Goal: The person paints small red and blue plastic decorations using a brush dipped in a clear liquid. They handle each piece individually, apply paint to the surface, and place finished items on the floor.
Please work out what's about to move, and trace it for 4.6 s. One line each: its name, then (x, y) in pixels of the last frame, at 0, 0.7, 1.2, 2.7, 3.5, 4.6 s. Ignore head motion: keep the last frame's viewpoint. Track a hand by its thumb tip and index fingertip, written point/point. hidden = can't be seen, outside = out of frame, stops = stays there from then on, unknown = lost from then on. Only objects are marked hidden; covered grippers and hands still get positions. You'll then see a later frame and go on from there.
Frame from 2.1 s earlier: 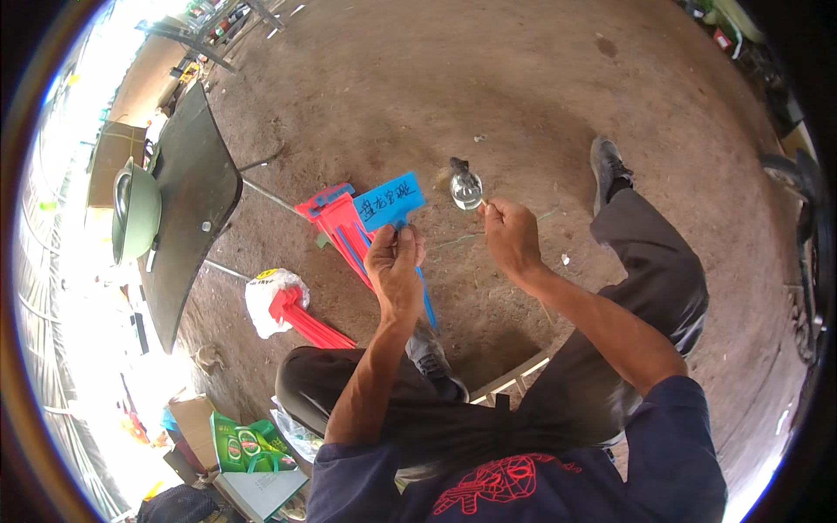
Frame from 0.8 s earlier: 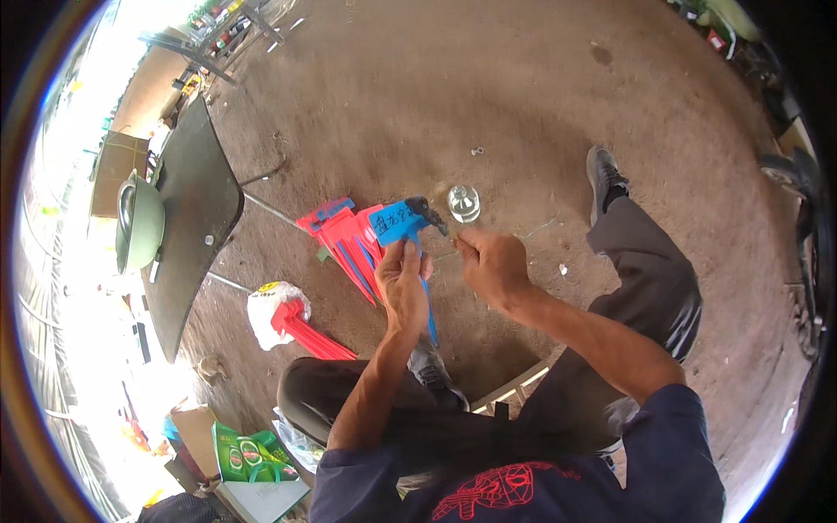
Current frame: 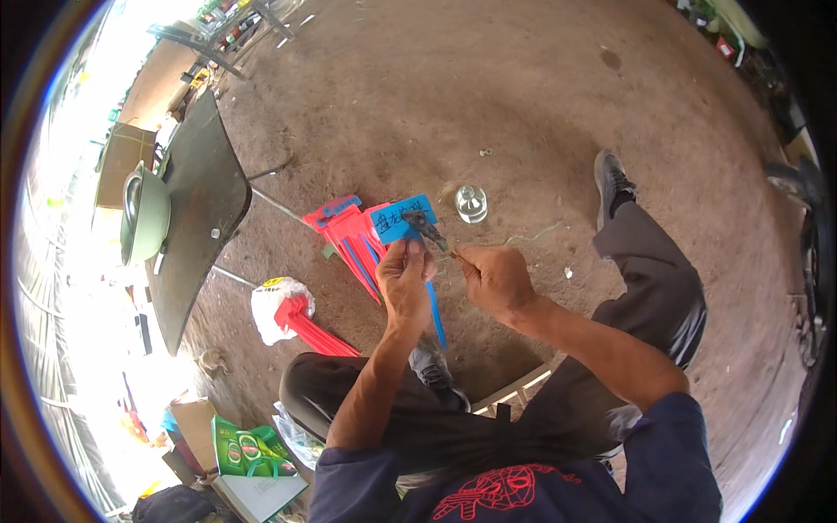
blue T-shaped plastic label with writing: (403, 218) (396, 218) (418, 228) (411, 232) (408, 228) (415, 224)
wooden stick brush with dark cloth tip: (460, 260) (489, 212) (486, 199) (466, 253) (458, 266) (463, 267)
left hand: (417, 242)/(422, 254) (409, 241)/(413, 245) (424, 248)/(426, 242) (439, 252)/(433, 240) stops
right hand: (465, 253)/(460, 246) (486, 215)/(483, 212) (482, 220)/(478, 219) (465, 254)/(470, 258) (467, 262)/(469, 265) (471, 261)/(469, 259)

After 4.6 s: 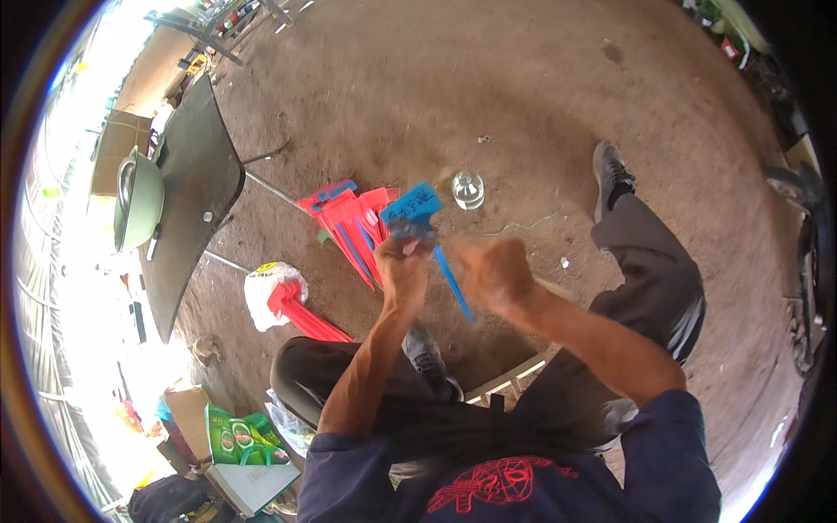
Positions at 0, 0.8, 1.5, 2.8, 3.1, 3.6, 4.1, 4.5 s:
blue T-shaped plastic label with writing: (411, 208) (395, 201) (399, 199) (376, 215) (371, 226) (362, 233) (354, 225) (355, 246)
wooden stick brush with dark cloth tip: (458, 252) (483, 216) (498, 202) (478, 225) (463, 230) (455, 233) (488, 226) (496, 234)
left hand: (432, 237)/(431, 230) (422, 223)/(426, 212) (421, 221)/(425, 213) (414, 224)/(420, 226) (416, 234)/(424, 234) (409, 238)/(422, 237) (391, 233)/(402, 233) (370, 261)/(372, 265)
right hand: (466, 247)/(464, 245) (480, 219)/(484, 220) (493, 204)/(493, 202) (473, 211)/(465, 218) (456, 219)/(449, 226) (448, 228)/(447, 231) (487, 228)/(484, 226) (492, 233)/(491, 229)

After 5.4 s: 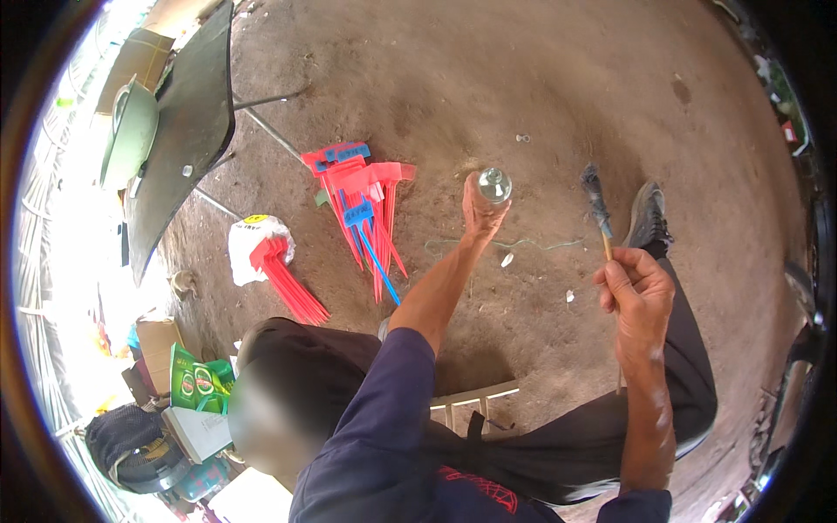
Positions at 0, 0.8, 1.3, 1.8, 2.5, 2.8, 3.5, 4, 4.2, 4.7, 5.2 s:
wooden stick brush with dark cloth tip: (611, 261) (665, 206) (619, 212) (592, 216) (563, 228) (599, 215) (608, 221) (579, 220) (572, 223) (585, 228) (633, 255)
clear glass bottle: (492, 188) (417, 248) (424, 276) (406, 276) (386, 278) (424, 279) (426, 272) (396, 268) (391, 269) (462, 241) (494, 193)
left hand: (510, 201)/(484, 175) (432, 232)/(413, 169) (436, 262)/(430, 202) (425, 257)/(430, 201) (414, 258)/(429, 216) (439, 262)/(446, 210) (440, 257)/(448, 203) (421, 256)/(440, 207) (417, 255)/(437, 211) (465, 240)/(462, 195) (500, 205)/(481, 165)
right hand: (610, 263)/(606, 254) (630, 190)/(611, 187) (596, 200)/(584, 206) (570, 204)/(559, 214) (552, 216)/(543, 223) (556, 208)/(550, 218) (567, 212)/(557, 221) (556, 214)/(548, 218) (551, 217)/(545, 221) (539, 222)/(529, 221) (596, 234)/(587, 221)

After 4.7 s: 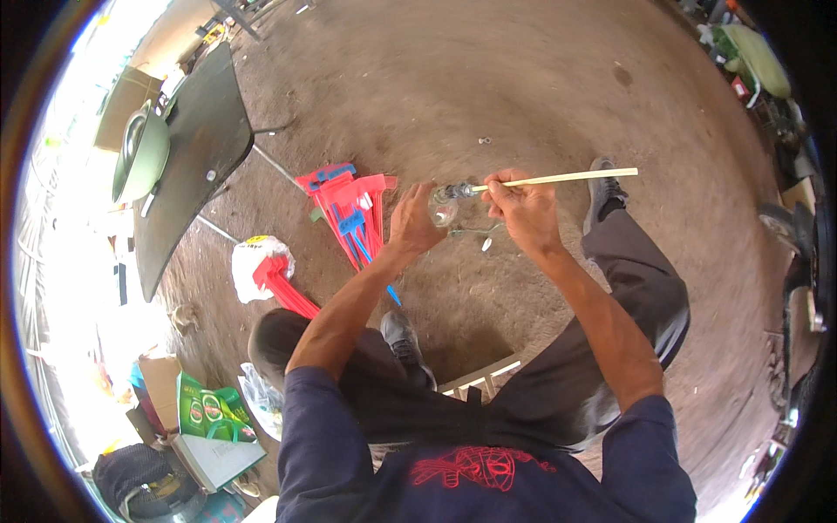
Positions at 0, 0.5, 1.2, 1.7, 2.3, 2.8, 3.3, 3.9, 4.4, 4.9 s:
blue T-shaped plastic label with writing: (351, 224) (351, 224) (351, 224) (375, 162) (407, 204) (407, 203) (428, 211) (415, 203) (413, 204) (428, 213)
wooden stick brush with dark cloth tip: (531, 180) (577, 195) (518, 226) (479, 205) (491, 231) (482, 234) (485, 227) stops
clear glass bottle: (439, 208) (462, 183) stops
left hand: (443, 224)/(436, 186) (470, 199)/(449, 168) (361, 236)/(348, 237) (376, 182)/(382, 193) (404, 228)/(411, 227) (405, 228)/(413, 225) (410, 233)/(418, 234) (411, 229)/(419, 232) (408, 228)/(416, 224) (414, 232)/(421, 235)
right hand: (494, 182)/(488, 184) (543, 186)/(534, 179) (512, 213)/(499, 212) (480, 205)/(472, 206) (481, 231)/(484, 232) (480, 231)/(476, 234) (482, 228)/(479, 229) (490, 226)/(481, 219) (488, 228)/(476, 218) (484, 230)/(476, 221)

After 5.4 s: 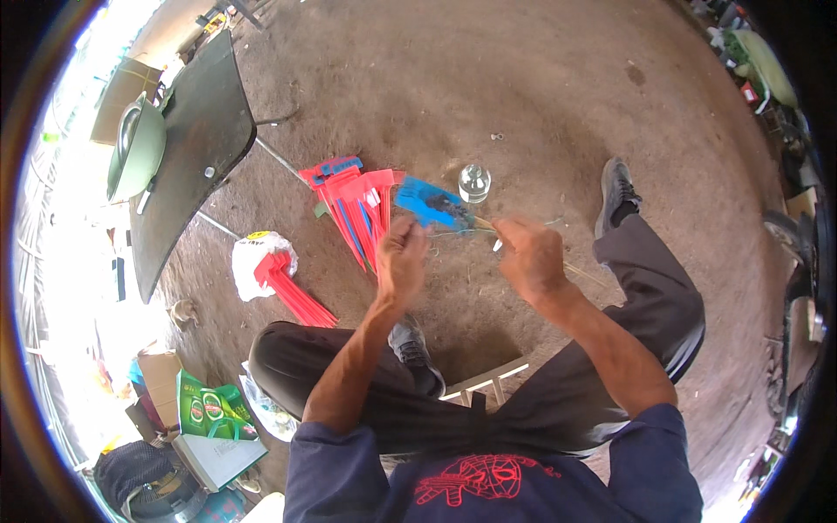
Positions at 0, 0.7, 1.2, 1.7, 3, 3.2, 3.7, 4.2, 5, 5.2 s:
wooden stick brush with dark cloth tip: (510, 235) (513, 231) (526, 216) (521, 222) (519, 226) (518, 227) (525, 214) (489, 250) (489, 241) (492, 241)
left hand: (426, 227)/(432, 226) (414, 222)/(421, 217) (413, 219)/(419, 217) (416, 218)/(423, 212) (416, 219)/(425, 213) (417, 220)/(424, 213) (421, 221)/(424, 215) (443, 236)/(448, 232) stops
right hand: (510, 235)/(497, 224) (512, 232)/(501, 222) (517, 217)/(514, 206) (512, 226)/(506, 220) (513, 228)/(508, 228) (510, 228)/(506, 229) (515, 212)/(513, 206) (486, 237)/(485, 233) (481, 232)/(483, 233) (487, 234)/(489, 236)

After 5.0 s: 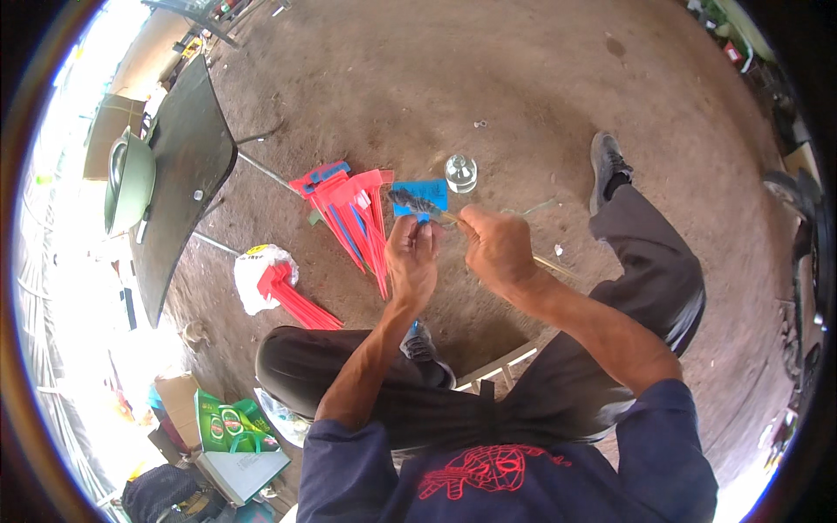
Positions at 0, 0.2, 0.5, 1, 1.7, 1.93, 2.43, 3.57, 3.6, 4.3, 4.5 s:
blue T-shaped plastic label with writing: (420, 199) (414, 198) (423, 204) (421, 202) (395, 192) (412, 196) (376, 193) (357, 156) stops
wooden stick brush with dark cloth tip: (473, 229) (477, 229) (482, 222) (480, 224) (497, 221) (471, 233) (477, 227) (491, 237) (494, 230) (473, 209) (476, 219)
left hand: (427, 227)/(431, 224) (427, 228)/(431, 221) (429, 231)/(433, 220) (429, 231)/(433, 221) (406, 219)/(408, 212) (417, 223)/(416, 217) (392, 217)/(398, 219) (358, 214)/(355, 213) (355, 210)/(352, 210) (399, 205)/(402, 199) (403, 212)/(406, 211)
right hand: (465, 221)/(466, 221) (471, 223)/(474, 224) (481, 227)/(478, 231) (479, 221)/(480, 222) (489, 214)/(489, 215) (463, 228)/(464, 228) (470, 225)/(469, 225) (487, 232)/(484, 233) (486, 227)/(483, 228) (465, 207)/(463, 210) (465, 216)/(464, 216)

